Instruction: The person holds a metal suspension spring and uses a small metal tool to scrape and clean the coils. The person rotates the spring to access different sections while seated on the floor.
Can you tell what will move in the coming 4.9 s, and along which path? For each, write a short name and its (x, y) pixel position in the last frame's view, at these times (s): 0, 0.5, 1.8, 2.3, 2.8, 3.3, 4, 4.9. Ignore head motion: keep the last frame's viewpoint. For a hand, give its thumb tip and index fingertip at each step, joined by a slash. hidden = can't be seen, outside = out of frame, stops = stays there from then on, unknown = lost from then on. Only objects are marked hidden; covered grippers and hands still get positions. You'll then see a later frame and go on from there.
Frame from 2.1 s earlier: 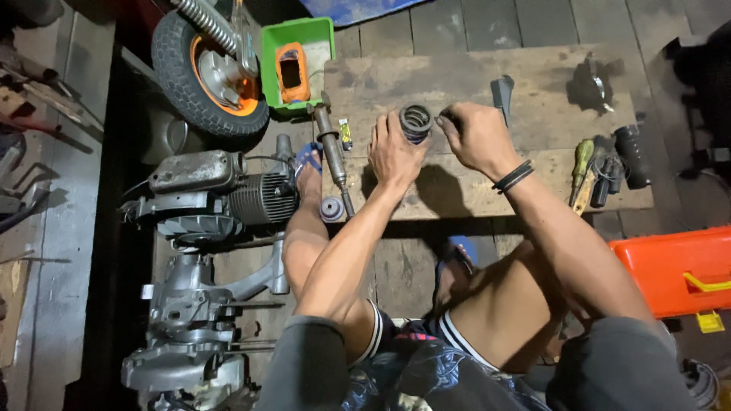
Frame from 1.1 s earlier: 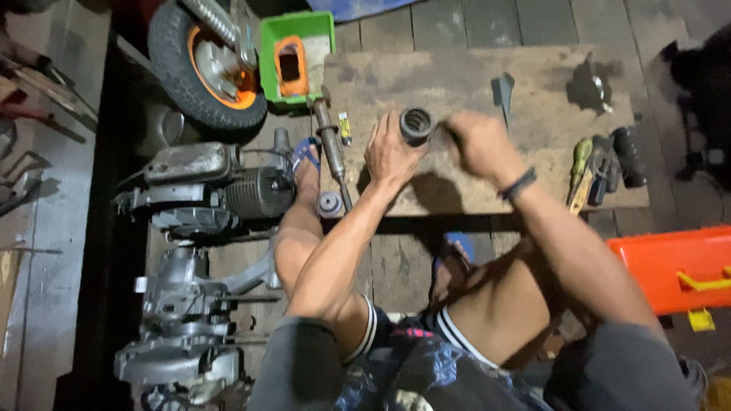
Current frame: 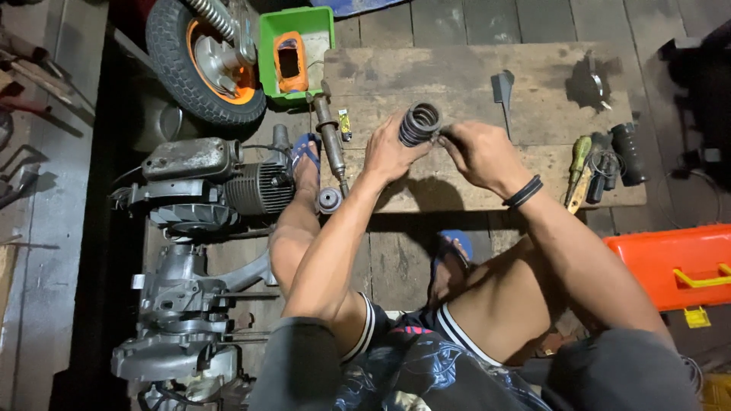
metal coil spring: (412, 132) (425, 134) (416, 148) (405, 132) (405, 125) (413, 138) (376, 132) (370, 125)
small metal scraping tool: (443, 136) (459, 128) (458, 135) (466, 135) (443, 118) (449, 123) (444, 122) (435, 131)
left hand: (428, 148)/(413, 114) (442, 147)/(423, 118) (425, 168)/(430, 127) (423, 144)/(405, 108) (429, 138)/(404, 105) (435, 154)/(420, 118) (403, 151)/(402, 106) (399, 137)/(393, 97)
right hand: (442, 139)/(443, 136) (461, 131)/(468, 131) (458, 134)/(458, 132) (470, 136)/(469, 133) (446, 120)/(444, 116) (456, 120)/(449, 118) (443, 122)/(441, 118) (434, 137)/(432, 133)

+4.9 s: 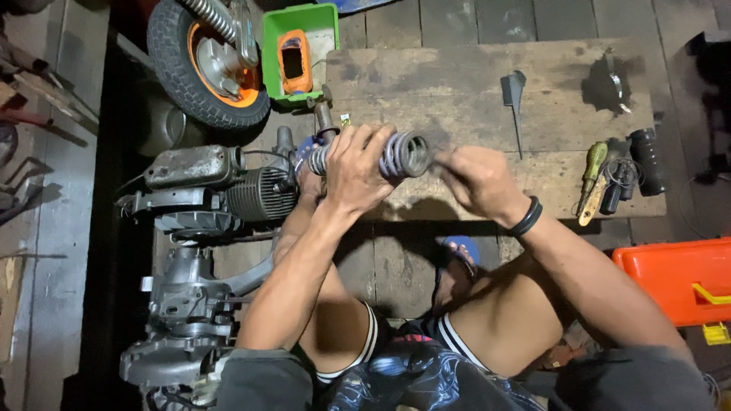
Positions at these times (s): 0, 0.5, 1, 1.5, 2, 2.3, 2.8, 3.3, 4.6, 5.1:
metal coil spring: (368, 158) (365, 162) (361, 156) (357, 154) (344, 154) (363, 170) (396, 198) (405, 193) (395, 182) (394, 190)
small metal scraping tool: (439, 163) (441, 160) (441, 164) (437, 165) (424, 167) (437, 152) (443, 161) (452, 157) stops
left hand: (399, 169)/(392, 129) (387, 176)/(393, 142) (386, 155)/(393, 137) (383, 145)/(397, 129) (380, 132)/(389, 127) (395, 186)/(393, 140) (427, 216)/(414, 156) (419, 176)/(420, 147) (428, 204)/(408, 160) (426, 201)/(413, 154)
right hand: (438, 170)/(435, 165) (446, 162)/(445, 159) (440, 166)/(440, 168) (435, 171)/(441, 178) (425, 170)/(428, 183) (436, 155)/(440, 157) (440, 159)/(442, 155) (452, 153)/(452, 152) (451, 161)/(448, 157) (449, 156)/(446, 158)

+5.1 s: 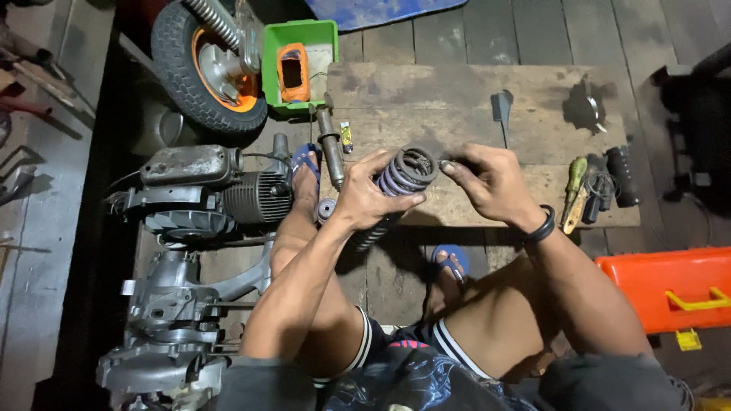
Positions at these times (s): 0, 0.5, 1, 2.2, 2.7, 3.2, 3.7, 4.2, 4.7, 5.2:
metal coil spring: (393, 190) (394, 207) (400, 215) (382, 168) (364, 185) (351, 188) (348, 182) (351, 181) (344, 173) (351, 178)
small metal scraping tool: (445, 162) (437, 156) (441, 159) (465, 140) (438, 164) (423, 173) (427, 181) (427, 168) (424, 181) (428, 167)
left hand: (423, 201)/(412, 156) (421, 213)/(422, 177) (420, 207)/(425, 181) (414, 182)/(397, 145) (413, 198)/(401, 157) (409, 201)/(398, 166) (408, 204)/(402, 167) (408, 205)/(401, 167) (401, 196)/(403, 155) (408, 201)/(405, 165)
right hand: (445, 159)/(442, 161) (441, 157)/(434, 154) (439, 157)/(436, 156) (470, 143)/(467, 143) (443, 162)/(443, 158) (436, 171)/(438, 174) (429, 186)/(435, 184) (434, 174)/(441, 175) (428, 189)/(438, 187) (432, 172)/(440, 175)

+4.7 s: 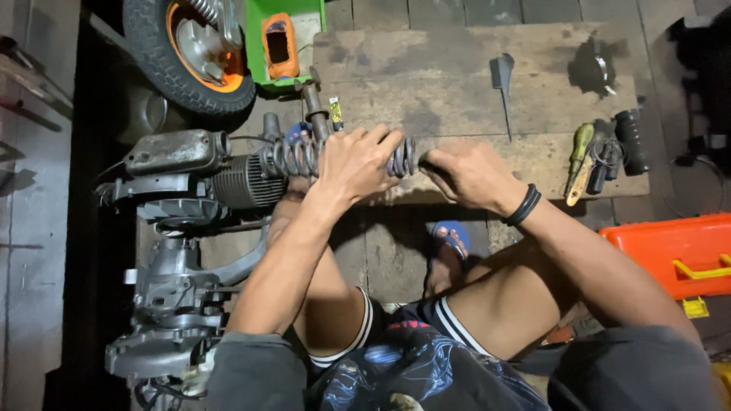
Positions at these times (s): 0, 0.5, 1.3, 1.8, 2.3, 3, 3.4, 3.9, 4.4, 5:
metal coil spring: (338, 159) (346, 164) (352, 176) (346, 168) (345, 167) (346, 158) (346, 148) stops
small metal scraping tool: (424, 164) (428, 149) (422, 144) (428, 150) (426, 147) (429, 143) (432, 162) (431, 155) (435, 156) (431, 142)
left hand: (400, 181)/(400, 137) (407, 187)/(403, 148) (408, 186)/(396, 148) (401, 174)/(398, 142) (408, 187)/(398, 146) (401, 174)/(403, 134) (411, 142)/(407, 136) (410, 144)/(409, 133) (409, 145)/(413, 133) (405, 137)/(406, 128)
right hand: (428, 172)/(440, 170) (432, 154)/(441, 157) (432, 143)/(439, 147) (436, 150)/(445, 154) (434, 149)/(445, 154) (432, 152)/(439, 148) (428, 170)/(446, 170) (435, 158)/(445, 159) (436, 165)/(451, 160) (437, 152)/(450, 153)

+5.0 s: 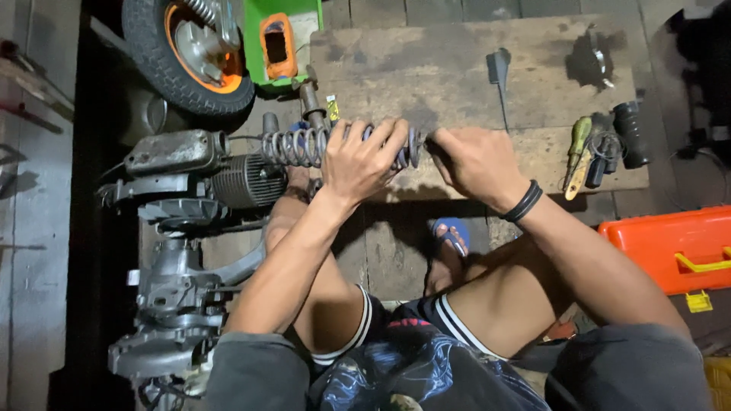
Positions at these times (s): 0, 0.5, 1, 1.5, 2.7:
metal coil spring: (340, 148) (335, 136) (336, 133) (337, 132) (408, 131)
small metal scraping tool: (427, 142) (426, 158) (427, 148) (428, 147) (449, 123)
left hand: (401, 137)/(401, 128) (401, 128)/(404, 128) (406, 126)/(410, 125) (406, 124)/(409, 123) (423, 148)/(406, 111)
right hand: (433, 152)/(446, 152) (425, 166)/(429, 164) (431, 154)/(442, 157) (430, 153)/(440, 156) (455, 124)/(451, 130)

